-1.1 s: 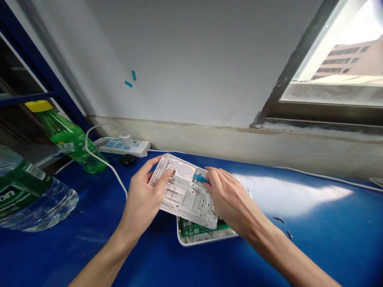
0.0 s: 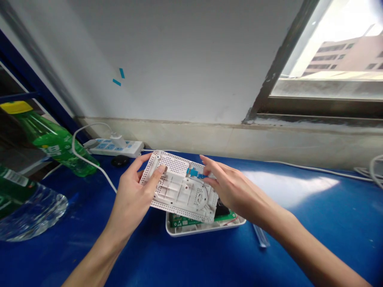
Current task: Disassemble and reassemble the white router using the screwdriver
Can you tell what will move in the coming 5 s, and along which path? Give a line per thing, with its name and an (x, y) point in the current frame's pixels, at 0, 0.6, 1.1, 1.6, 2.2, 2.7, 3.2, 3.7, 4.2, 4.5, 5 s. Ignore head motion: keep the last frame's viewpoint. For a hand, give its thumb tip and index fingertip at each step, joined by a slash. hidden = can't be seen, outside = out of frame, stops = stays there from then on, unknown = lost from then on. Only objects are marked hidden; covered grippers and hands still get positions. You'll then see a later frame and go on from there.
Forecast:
white perforated router cover: (181, 187) (171, 175) (254, 227) (327, 187) (319, 202) (321, 203) (321, 203) (334, 216) stops
white router base with antennas: (203, 223) (203, 223) (203, 223) (203, 223) (203, 223) (203, 223) (203, 223) (211, 207) stops
clear-handled screwdriver with red collar: (260, 234) (260, 234) (260, 234) (260, 234) (260, 234) (260, 234) (260, 234) (253, 210) (260, 210) (257, 200) (265, 223)
blue fiber connector: (202, 176) (221, 201) (233, 222) stops
left hand: (166, 166)/(158, 155) (155, 161)/(146, 151) (195, 181)/(188, 168) (270, 213)/(268, 199) (323, 274)/(290, 231) (313, 264)/(285, 223) (256, 223)/(246, 186) (198, 231)/(205, 180) (195, 232)/(204, 184) (204, 217)/(204, 187) (203, 237)/(206, 188)
right hand: (205, 178)/(200, 171) (233, 203)/(223, 204) (260, 180)/(247, 170) (345, 173)/(330, 175) (339, 190)/(336, 195) (335, 189)/(332, 194) (330, 181)/(328, 179) (249, 212)/(242, 197) (251, 196)/(241, 187) (249, 195)/(244, 201) (260, 224)/(255, 229)

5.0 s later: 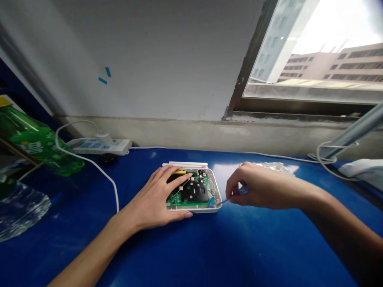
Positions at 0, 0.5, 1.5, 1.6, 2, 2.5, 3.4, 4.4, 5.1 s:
clear-handled screwdriver with red collar: (235, 195) (234, 196) (246, 193) (243, 183) (219, 184) (223, 193) (224, 198) (233, 203) (219, 197)
left hand: (189, 216)/(191, 175) (189, 216)/(191, 176) (179, 197)/(185, 173) (178, 194)/(186, 174) (179, 193)/(186, 173) (180, 192)/(186, 174) (180, 191)/(185, 174) (180, 191)/(185, 173) (200, 189)/(197, 190)
right hand: (232, 197)/(229, 202) (231, 198)/(225, 204) (241, 195)/(240, 196) (236, 181)/(235, 180) (222, 191)/(219, 188) (213, 165)/(208, 158) (215, 178)/(210, 172) (231, 197)/(227, 195) (218, 201)/(222, 194)

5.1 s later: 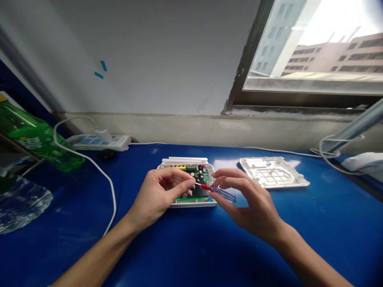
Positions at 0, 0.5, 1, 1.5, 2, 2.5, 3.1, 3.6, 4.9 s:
green router circuit board: (189, 183) (189, 183) (189, 183) (189, 183) (189, 183) (186, 185) (187, 186) (183, 185) (181, 180)
clear-handled screwdriver with red collar: (214, 190) (213, 190) (218, 185) (228, 186) (229, 200) stops
left hand: (196, 182)/(194, 184) (199, 188)/(198, 189) (195, 185)/(183, 150) (185, 212)/(187, 167) (178, 214)/(182, 167) (177, 213)/(183, 166) (177, 217)/(183, 166) (156, 187)/(168, 165) (159, 186)/(171, 166)
right hand: (215, 195)/(219, 188) (214, 193)/(220, 188) (218, 186)/(218, 182) (224, 179)/(224, 177) (200, 172)/(202, 173) (201, 167)/(200, 170) (201, 169)/(202, 171) (206, 196)/(191, 178) (204, 188)/(200, 190)

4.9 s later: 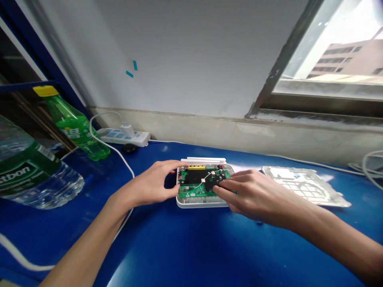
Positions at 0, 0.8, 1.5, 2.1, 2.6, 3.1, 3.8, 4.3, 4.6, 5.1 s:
white router base with antennas: (206, 184) (208, 183) (209, 183) (218, 192) stops
green router circuit board: (204, 182) (206, 182) (206, 180) (205, 173) (204, 162) (213, 175) (213, 184) (215, 183) (217, 182) (211, 175)
left hand: (181, 185)/(193, 166) (188, 207)/(194, 163) (188, 205)/(195, 161) (195, 164)/(194, 145) (188, 162)/(178, 134) (194, 178)/(198, 173) (182, 181)/(204, 194) (187, 181)/(205, 194) (192, 183)/(210, 189) (199, 174)/(198, 158)
right hand: (227, 193)/(223, 194) (237, 210)/(223, 203) (226, 188)/(215, 189) (230, 192)/(219, 184) (227, 177)/(238, 148) (241, 179)/(235, 172) (248, 181)/(241, 174) (247, 181)/(241, 172) (252, 181)/(237, 172) (241, 177)/(239, 175)

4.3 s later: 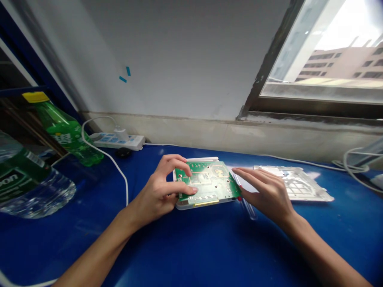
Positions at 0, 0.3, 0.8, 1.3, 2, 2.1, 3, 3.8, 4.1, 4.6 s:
green router circuit board: (207, 184) (209, 183) (203, 176) (197, 184) (202, 188) (202, 188) (203, 190) (203, 193) (204, 195) (203, 196)
left hand: (180, 183)/(197, 194) (185, 185)/(202, 190) (191, 176)/(190, 160) (185, 168)/(183, 160) (189, 169)/(187, 162) (189, 169)/(187, 162) (191, 172)/(186, 162) (190, 173)/(185, 162) (187, 169)/(181, 158) (178, 166)/(180, 165)
right hand: (238, 181)/(232, 173) (243, 180)/(229, 172) (232, 177)/(231, 175) (228, 182)/(226, 165) (235, 185)/(230, 181) (236, 187)/(230, 183) (227, 181)/(226, 182) (222, 179)/(220, 179) (224, 180)/(222, 184) (224, 183)/(224, 187)

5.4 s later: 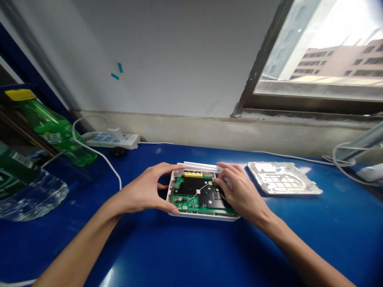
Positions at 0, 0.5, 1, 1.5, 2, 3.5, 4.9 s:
left hand: (178, 211)/(186, 167) (180, 207)/(188, 170) (181, 206)/(188, 171) (185, 201)/(189, 171) (184, 200)/(188, 167) (183, 200)/(191, 169) (186, 202)/(189, 172)

